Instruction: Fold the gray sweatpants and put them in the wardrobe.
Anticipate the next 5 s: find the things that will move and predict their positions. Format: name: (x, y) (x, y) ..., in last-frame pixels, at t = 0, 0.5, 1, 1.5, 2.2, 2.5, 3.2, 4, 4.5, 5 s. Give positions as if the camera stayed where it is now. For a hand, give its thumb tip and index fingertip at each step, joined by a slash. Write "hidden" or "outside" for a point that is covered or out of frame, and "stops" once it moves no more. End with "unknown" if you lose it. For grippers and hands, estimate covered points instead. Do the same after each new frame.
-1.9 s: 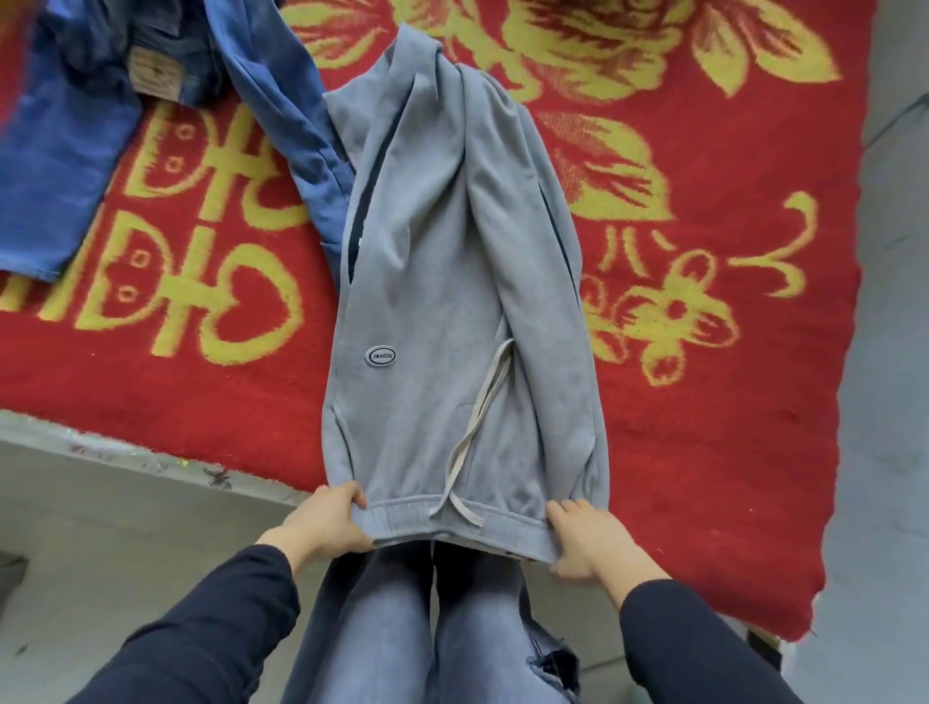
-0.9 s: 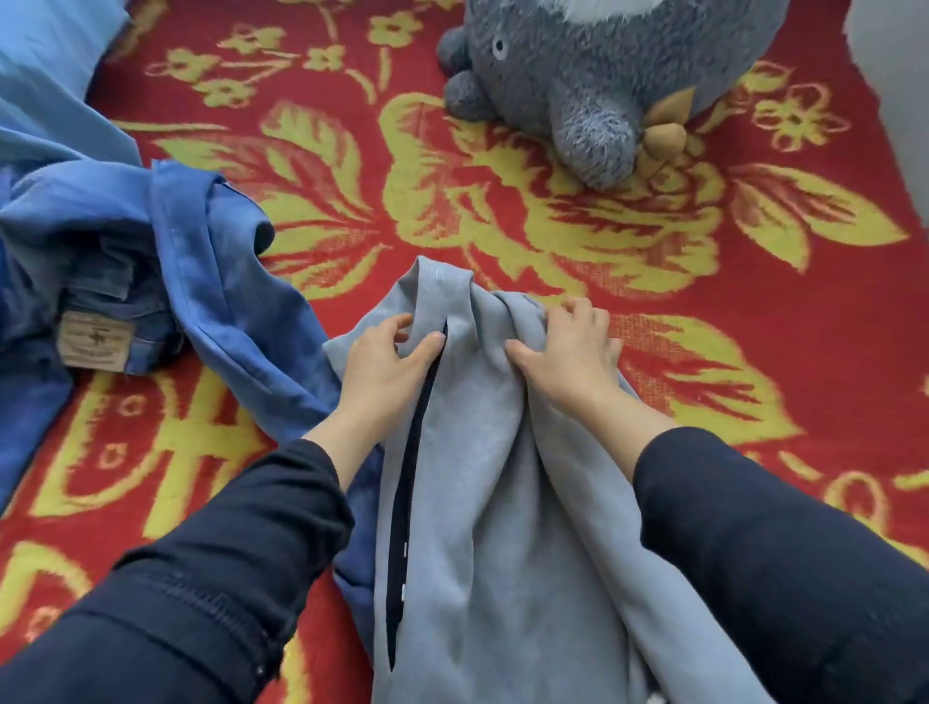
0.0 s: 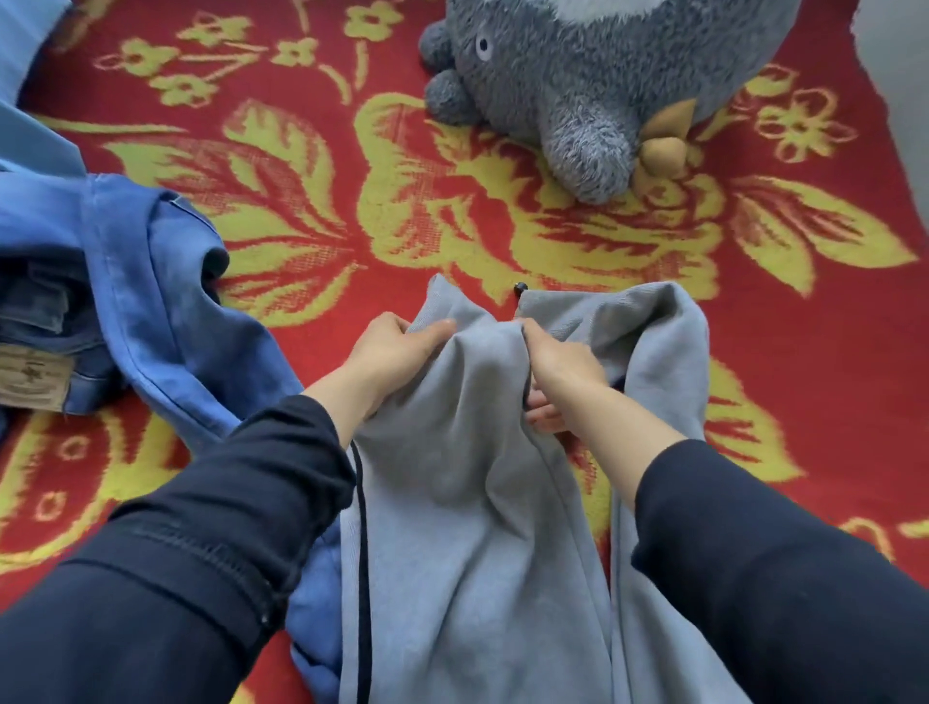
gray sweatpants: (501, 530) (470, 457) (514, 529) (534, 544) (520, 525) (520, 525) (561, 581) (486, 589) (483, 583) (494, 523)
left hand: (455, 320)/(423, 351) (347, 164)/(353, 133) (497, 380)/(513, 354) (592, 338)/(590, 380) (563, 327)/(538, 324) (624, 510)/(633, 505) outside/(746, 661) (374, 682)/(373, 699) (404, 575)/(370, 507) (451, 436)/(428, 392)
right hand: (518, 321)/(518, 378) (505, 202)/(506, 150) (645, 336)/(667, 317) (653, 373)/(670, 332) (730, 410)/(718, 393) (706, 596)/(723, 612) outside outside (538, 642)/(525, 647) (549, 327)/(546, 332)

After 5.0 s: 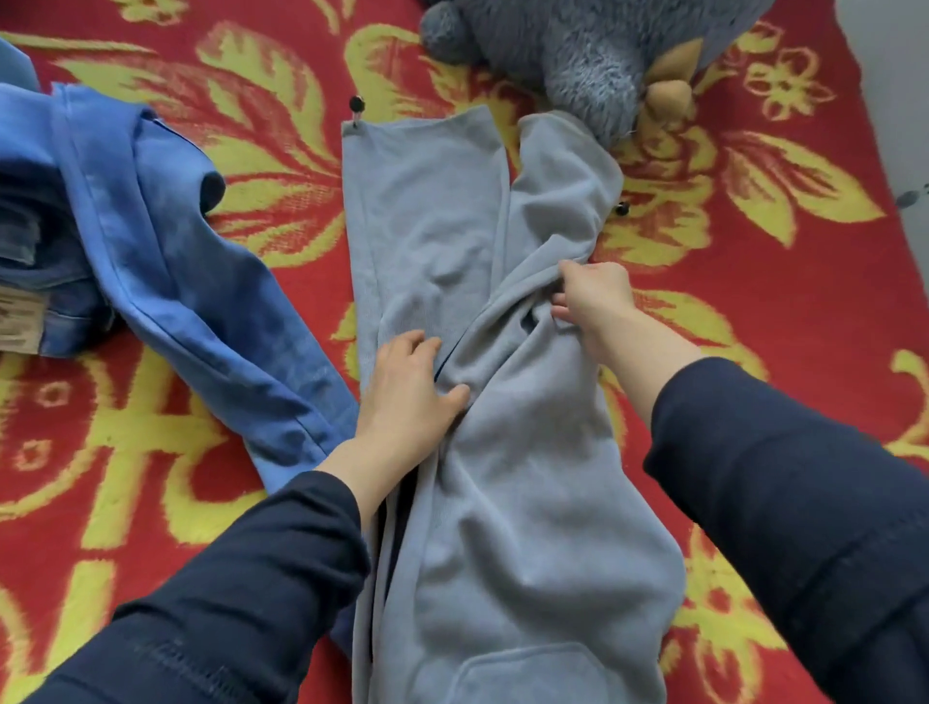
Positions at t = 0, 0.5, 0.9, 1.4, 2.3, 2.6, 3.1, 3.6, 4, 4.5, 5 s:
gray sweatpants: (501, 464) (489, 380) (487, 394) (492, 487) (536, 696) outside outside outside (585, 678) (534, 462) (521, 463)
left hand: (465, 377)/(438, 334) (394, 307)/(376, 320) (383, 328)/(381, 345) (448, 579)/(393, 489) outside outside outside outside (416, 572)/(457, 573) (398, 214)/(427, 225) (491, 577)/(467, 495)
right hand: (559, 269)/(554, 276) (435, 72)/(453, 35) (447, 268)/(443, 246) (524, 548)/(523, 480) outside outside outside outside (678, 552)/(652, 536) (575, 269)/(595, 242) (599, 591)/(593, 510)

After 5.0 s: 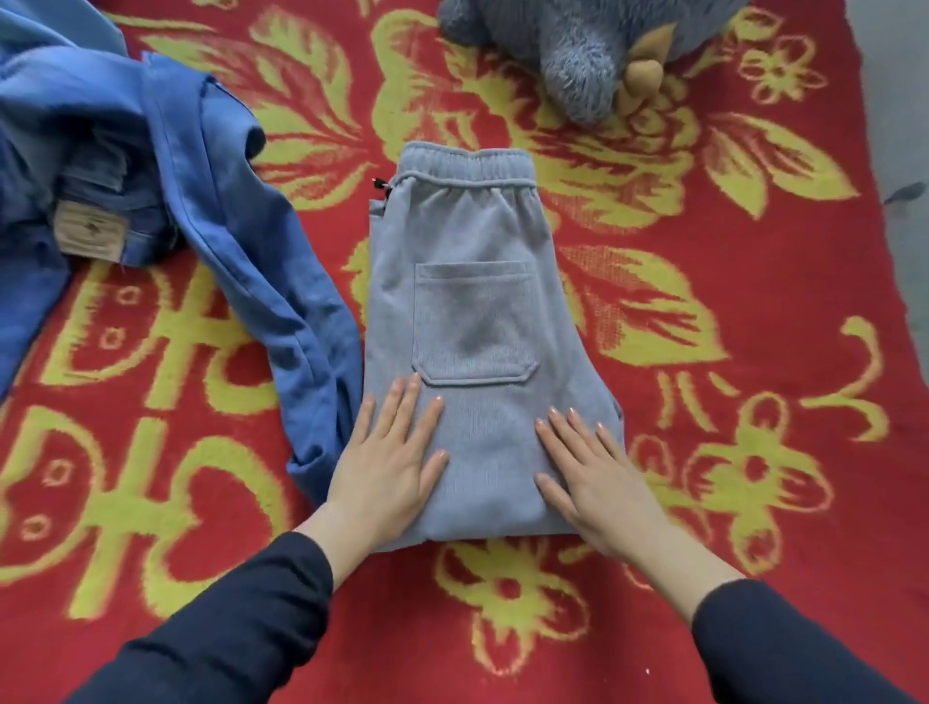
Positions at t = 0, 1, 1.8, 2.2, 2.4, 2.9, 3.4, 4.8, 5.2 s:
gray sweatpants: (479, 363) (536, 561) (547, 564) (538, 553) (530, 549) (526, 558) (540, 688) hidden hidden
left hand: (446, 445)/(435, 386) outside (486, 468)/(451, 492) (472, 533)/(391, 461) (472, 523)/(436, 428) (494, 504)/(484, 431) (507, 639)/(493, 584) unknown
right hand: (535, 472)/(540, 413) outside (618, 456)/(634, 469) (600, 487)/(616, 463) (583, 488)/(655, 415) (564, 503)/(554, 453) (614, 622)/(588, 564) unknown

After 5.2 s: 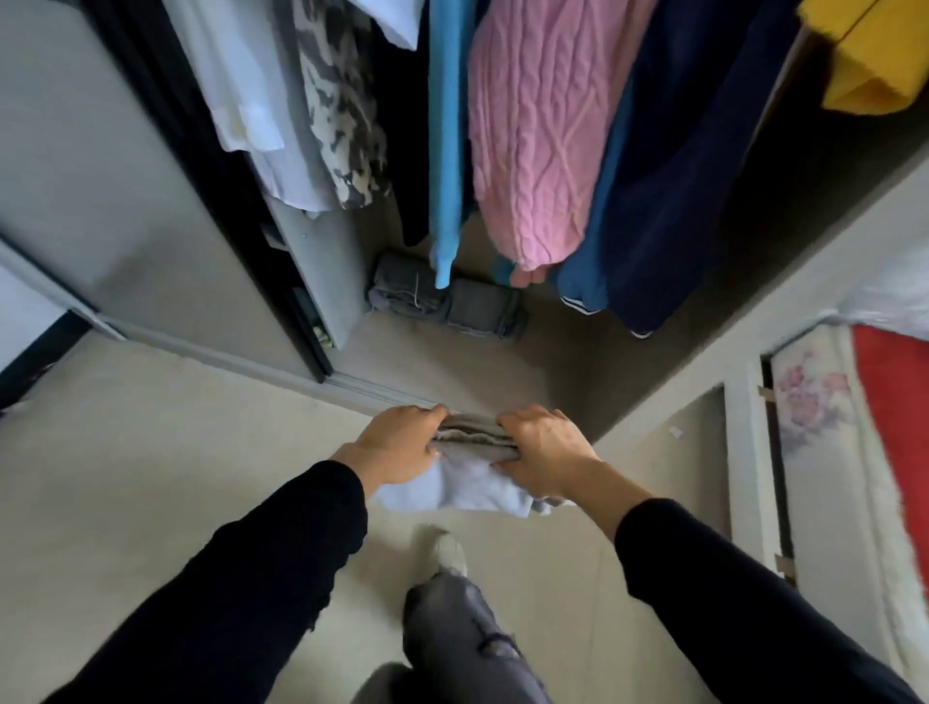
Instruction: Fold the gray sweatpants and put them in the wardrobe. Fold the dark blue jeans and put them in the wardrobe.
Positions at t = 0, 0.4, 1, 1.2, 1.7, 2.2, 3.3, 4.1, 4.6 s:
gray sweatpants: (464, 467) (407, 385) (387, 331) (391, 349) (389, 343) (382, 342) hidden hidden hidden
left hand: (433, 442)/(438, 422) (388, 369)/(390, 357) (362, 349)/(371, 338) (365, 376)/(374, 363) (359, 365)/(370, 355) (378, 366)/(382, 356) outside outside outside
right hand: (495, 461)/(499, 432) (423, 383)/(427, 365) (412, 360)/(403, 343) (410, 382)/(404, 375) (407, 374)/(398, 363) (405, 373)/(414, 355) outside outside outside

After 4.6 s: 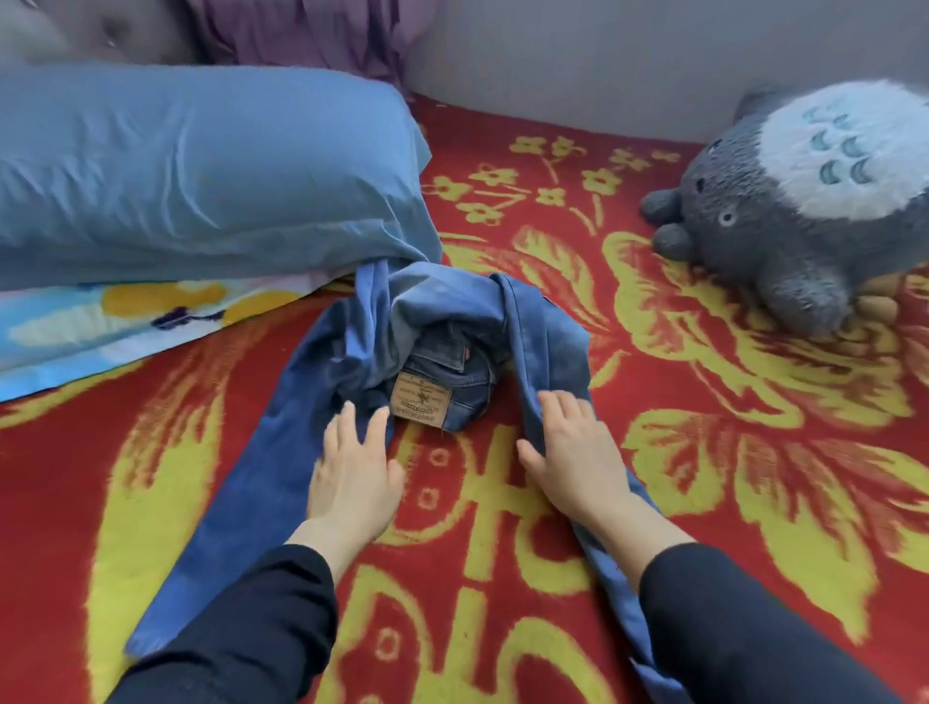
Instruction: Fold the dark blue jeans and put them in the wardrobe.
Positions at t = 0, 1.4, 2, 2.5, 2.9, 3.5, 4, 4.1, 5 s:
dark blue jeans: (443, 370) (445, 573) (494, 628) outside outside hidden outside outside outside
left hand: (391, 452)/(374, 399) (427, 494)/(412, 494) outside (587, 615)/(478, 488) (562, 700)/(552, 689) unknown
right hand: (519, 434)/(538, 395) (496, 458)/(506, 458) (493, 580)/(512, 634) outside unknown

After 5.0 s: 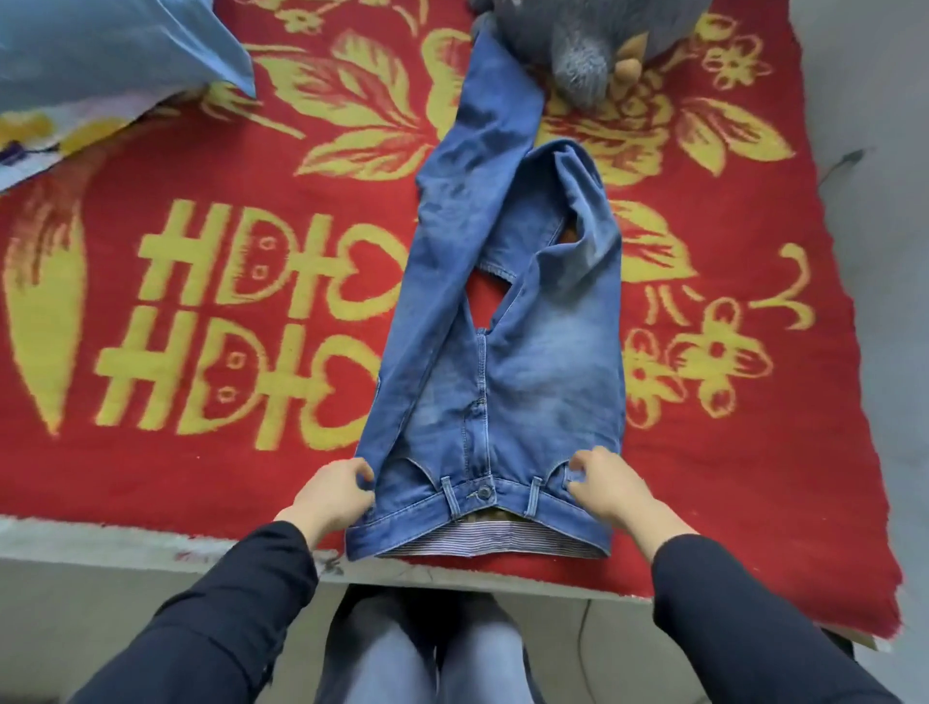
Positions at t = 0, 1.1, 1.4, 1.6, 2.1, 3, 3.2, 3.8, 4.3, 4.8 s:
dark blue jeans: (493, 341) (442, 309) (456, 307) (463, 316) (470, 331) (472, 384) (472, 384) (398, 295) (377, 267) (450, 328)
left hand: (364, 496)/(370, 480) (310, 318)/(311, 321) (335, 329)/(315, 316) (345, 345)/(311, 332) (363, 482)/(324, 471) (388, 323)/(365, 286) (364, 269)/(346, 230) (351, 230)/(320, 173) (337, 217)/(311, 167) (454, 254)/(455, 229)
right hand: (577, 480)/(574, 466) (386, 230)/(378, 221) (435, 295)/(454, 288) (448, 305)/(464, 298) (579, 472)/(620, 478) (510, 307)/(517, 287) (454, 246)/(461, 235) (415, 104)/(437, 99) (381, 181)/(378, 159) (568, 196)/(585, 183)

